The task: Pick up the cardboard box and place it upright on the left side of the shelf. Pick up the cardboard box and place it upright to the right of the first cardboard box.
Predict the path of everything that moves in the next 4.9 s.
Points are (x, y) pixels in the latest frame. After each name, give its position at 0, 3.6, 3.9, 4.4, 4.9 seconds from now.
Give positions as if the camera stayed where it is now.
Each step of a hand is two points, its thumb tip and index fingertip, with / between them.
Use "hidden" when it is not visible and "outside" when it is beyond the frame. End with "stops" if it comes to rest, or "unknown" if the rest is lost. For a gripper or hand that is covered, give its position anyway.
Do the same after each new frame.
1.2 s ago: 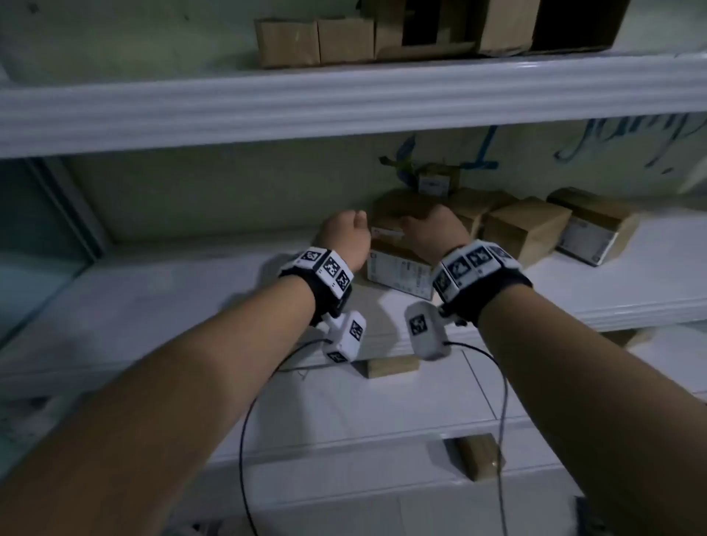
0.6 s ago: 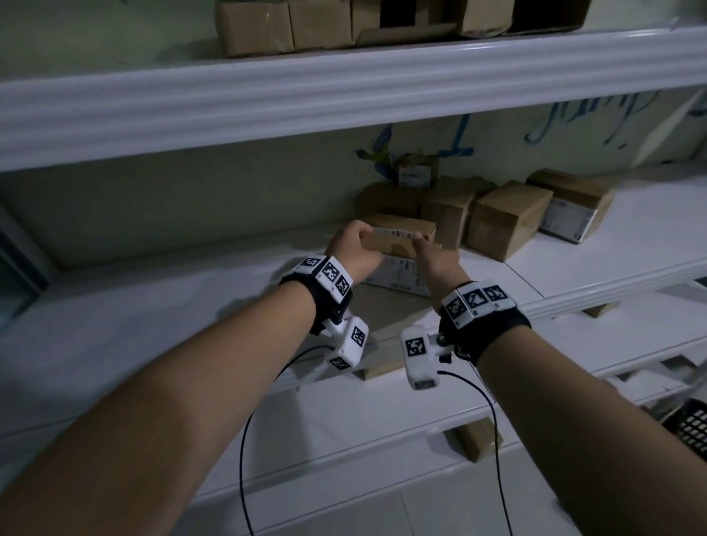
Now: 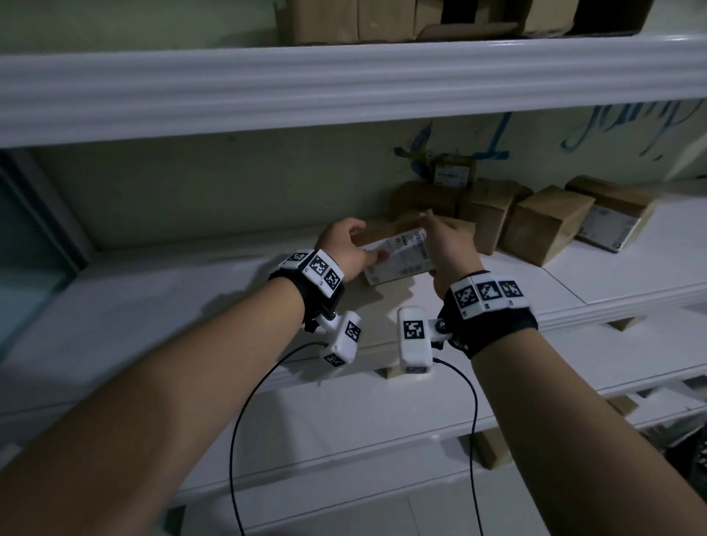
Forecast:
small labelled cardboard box: (398, 251) (255, 207) stops
small labelled cardboard box: (438, 270) (438, 270) (438, 270) (448, 233) (379, 206)
left hand: (392, 253)/(365, 224) (352, 220)/(346, 227) (421, 202)/(417, 208) (441, 231)/(440, 216) (371, 230)/(361, 221)
right hand: (418, 210)/(413, 227) (348, 188)/(351, 193) (435, 164)/(433, 167) (487, 193)/(476, 190) (405, 199)/(404, 200)

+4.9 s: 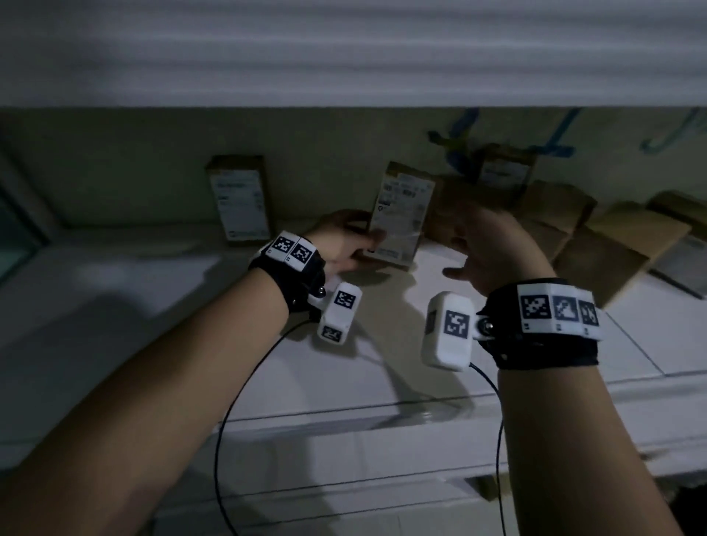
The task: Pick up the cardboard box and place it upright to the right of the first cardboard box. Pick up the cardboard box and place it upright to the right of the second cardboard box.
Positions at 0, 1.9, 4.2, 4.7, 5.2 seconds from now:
small labelled cardboard box: (401, 216) (304, 188) stops
medium labelled cardboard box: (551, 216) (551, 216) (535, 230) (523, 230) (477, 226)
left hand: (387, 241)/(375, 225) (260, 212)/(249, 216) (535, 206)/(528, 215) (528, 201)/(531, 179) (446, 224)/(477, 181)
right hand: (437, 208)/(436, 207) (302, 209)/(321, 205) (561, 212)/(550, 208) (614, 192)/(588, 187) (531, 200)/(525, 197)

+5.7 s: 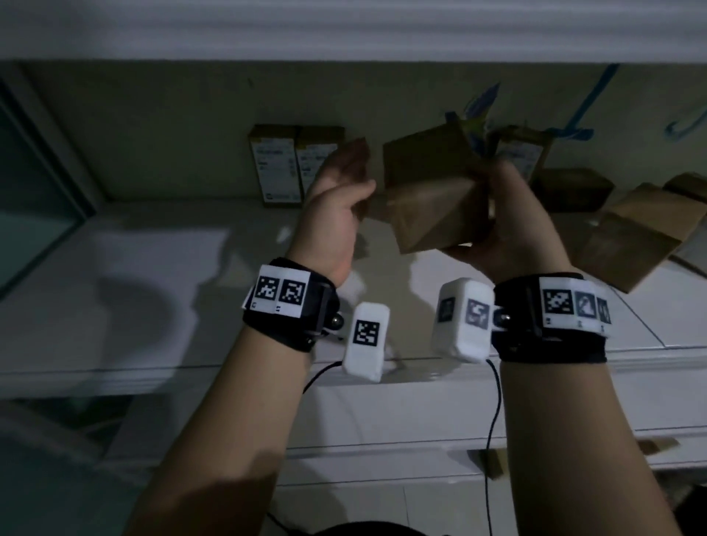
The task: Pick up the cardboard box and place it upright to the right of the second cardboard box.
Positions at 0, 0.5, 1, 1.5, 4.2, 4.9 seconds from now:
medium labelled cardboard box: (435, 189) (378, 196) (396, 208) (365, 229) (370, 173) (371, 168)
left hand: (371, 187)/(366, 151) (381, 191)/(372, 186) (369, 192)/(364, 178) (349, 224)/(300, 163) (315, 176)/(320, 179) (336, 162)/(345, 166)
right hand: (469, 164)/(461, 171) (424, 214)/(404, 208) (413, 200)/(394, 205) (356, 224)/(391, 132) (374, 149)/(362, 175) (398, 167)/(395, 171)

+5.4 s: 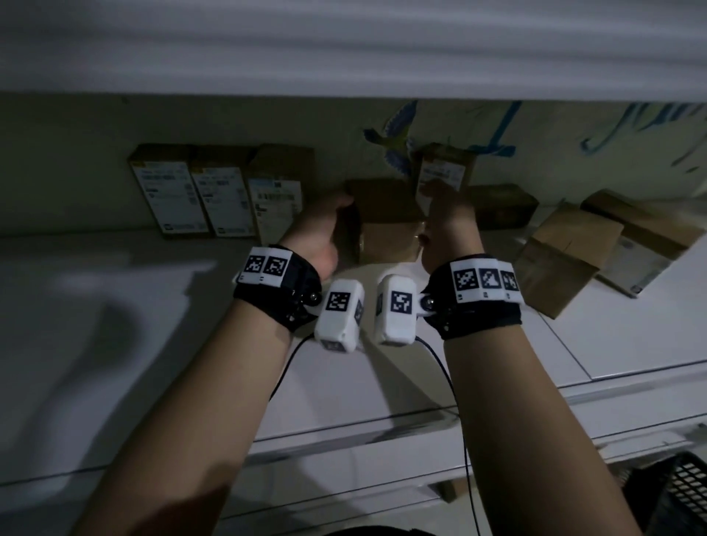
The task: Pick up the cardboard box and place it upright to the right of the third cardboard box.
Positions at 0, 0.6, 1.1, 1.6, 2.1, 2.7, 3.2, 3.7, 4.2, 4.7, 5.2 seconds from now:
wide taped cardboard box: (387, 219) (391, 199) (408, 202) (397, 207) (388, 214) (457, 244) (499, 238) (503, 210) (467, 208) (481, 214) (439, 206)
left hand: (356, 202)/(363, 204) (351, 199)/(363, 199) (319, 190)/(331, 189) (353, 170)/(371, 189) (408, 209)/(383, 207) (429, 291)/(404, 215) (403, 270)/(409, 200) (407, 206)/(386, 195) (393, 224)/(374, 194) (443, 194)/(399, 190) (374, 208)/(384, 202)
right hand: (426, 195)/(427, 195) (415, 205)/(413, 210) (419, 217)/(420, 217) (402, 220)/(416, 215) (424, 219)/(417, 213) (480, 195)/(438, 204) (474, 259)/(500, 191) (517, 254)/(518, 226) (497, 231)/(478, 201) (516, 229)/(469, 222) (470, 258)/(461, 228)

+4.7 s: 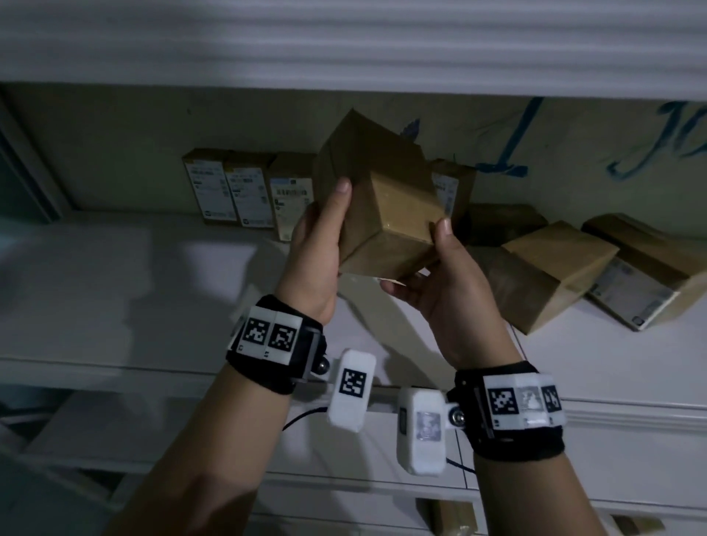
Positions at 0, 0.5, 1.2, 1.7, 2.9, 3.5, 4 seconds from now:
wide taped cardboard box: (378, 197) (355, 191) (381, 220) (390, 223) (352, 196) (345, 191) (345, 191)
left hand: (352, 179)/(354, 186) (311, 192)/(338, 193) (339, 235)/(323, 205) (337, 240)/(325, 204) (296, 207)/(297, 197) (307, 209)/(312, 212) (404, 204)/(409, 203)
right hand: (441, 223)/(411, 217) (405, 248)/(409, 224) (399, 265)/(405, 228) (387, 227)/(404, 216) (347, 204)/(364, 203) (348, 202)/(365, 205) (415, 172)/(417, 183)

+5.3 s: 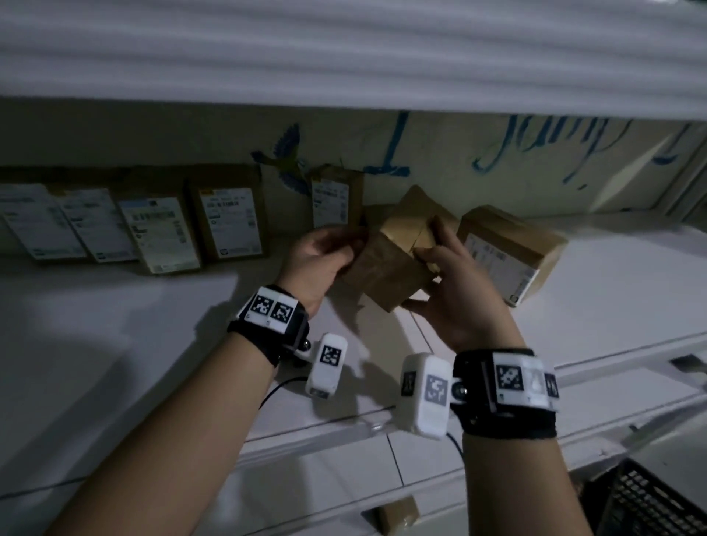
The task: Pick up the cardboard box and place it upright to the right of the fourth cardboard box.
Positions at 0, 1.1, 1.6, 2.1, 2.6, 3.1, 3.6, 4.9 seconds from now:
wide labelled cardboard box: (400, 249) (324, 221) (349, 253) (271, 254) (3, 273) outside outside outside
left hand: (354, 252)/(362, 232) (335, 264)/(308, 235) (351, 274)/(332, 201) (287, 285)/(247, 203) outside outside outside outside
right hand: (420, 252)/(432, 215) (360, 242)/(386, 222) (353, 261)/(387, 223) (266, 244)/(305, 182) (27, 286)/(67, 224) outside outside outside

